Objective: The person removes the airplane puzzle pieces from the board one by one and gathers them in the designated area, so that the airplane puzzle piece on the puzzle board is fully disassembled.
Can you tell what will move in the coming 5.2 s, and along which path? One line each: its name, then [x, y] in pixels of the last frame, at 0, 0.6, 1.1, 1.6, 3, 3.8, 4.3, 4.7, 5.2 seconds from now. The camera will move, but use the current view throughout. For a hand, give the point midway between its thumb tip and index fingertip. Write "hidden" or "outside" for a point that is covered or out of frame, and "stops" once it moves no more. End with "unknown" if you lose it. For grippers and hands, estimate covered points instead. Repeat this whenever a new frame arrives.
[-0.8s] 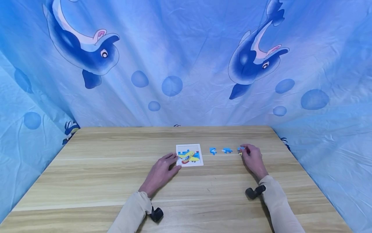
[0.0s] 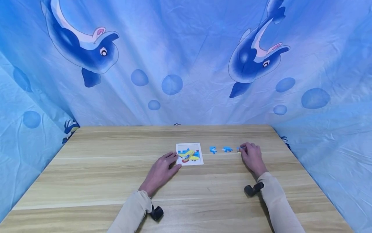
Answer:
right hand: [239, 149] [241, 146] [229, 144] [212, 145] [181, 151] stops

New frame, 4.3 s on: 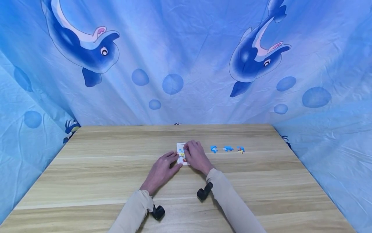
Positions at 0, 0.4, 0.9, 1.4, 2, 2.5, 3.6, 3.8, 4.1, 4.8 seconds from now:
blue puzzle piece with yellow edge: [183, 152] [183, 152] [183, 151] [182, 152] [190, 151] [201, 154] [216, 161] stops
right hand: [182, 150] [181, 150] [181, 151] [181, 151] [189, 151] [201, 154] [216, 160] stops

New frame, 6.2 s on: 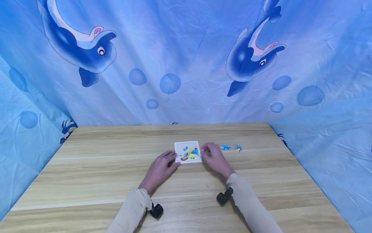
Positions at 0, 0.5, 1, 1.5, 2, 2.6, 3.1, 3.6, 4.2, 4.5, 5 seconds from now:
yellow puzzle piece with blue tabs: [188, 151] [188, 151] [188, 151] [186, 151] [186, 151] [187, 149] [187, 149] [187, 149] [192, 149] [198, 149] [209, 151]
right hand: [198, 152] [188, 151] [183, 150] [183, 150] [184, 149] [184, 148] [184, 148] [184, 148] [189, 148] [195, 149] [207, 150]

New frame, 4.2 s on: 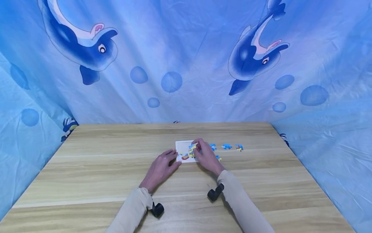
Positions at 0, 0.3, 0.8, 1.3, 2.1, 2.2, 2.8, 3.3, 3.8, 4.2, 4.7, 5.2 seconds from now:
yellow puzzle piece with blue tabs: [193, 148] [199, 148] [210, 150] [223, 152] [231, 157] stops
right hand: [190, 147] [196, 148] [208, 149] [220, 151] [229, 156] [229, 156] [227, 157] [228, 158] [226, 152] [214, 150] [202, 149] [193, 149]

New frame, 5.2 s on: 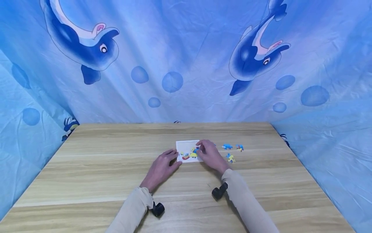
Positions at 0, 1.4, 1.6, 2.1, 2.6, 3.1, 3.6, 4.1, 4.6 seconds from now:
blue and yellow puzzle piece with red spot: [196, 150] [196, 150] [196, 150] [196, 149] [195, 149] [195, 149] [195, 149] [196, 149] [206, 150]
right hand: [193, 149] [190, 150] [191, 149] [192, 149] [192, 149] [192, 148] [192, 148] [194, 148] [203, 148]

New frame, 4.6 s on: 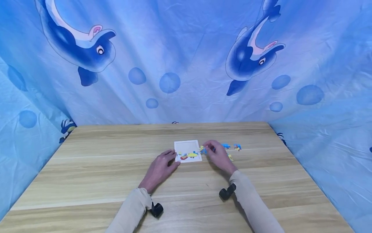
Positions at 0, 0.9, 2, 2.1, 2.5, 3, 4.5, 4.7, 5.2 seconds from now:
blue and yellow puzzle piece with red spot: [203, 150] [221, 153] [240, 157] [240, 157] [240, 157] [240, 157] hidden hidden [241, 158]
right hand: [201, 148] [220, 151] [240, 155] [241, 155] [241, 157] [240, 156] [228, 151] [221, 151] [205, 150]

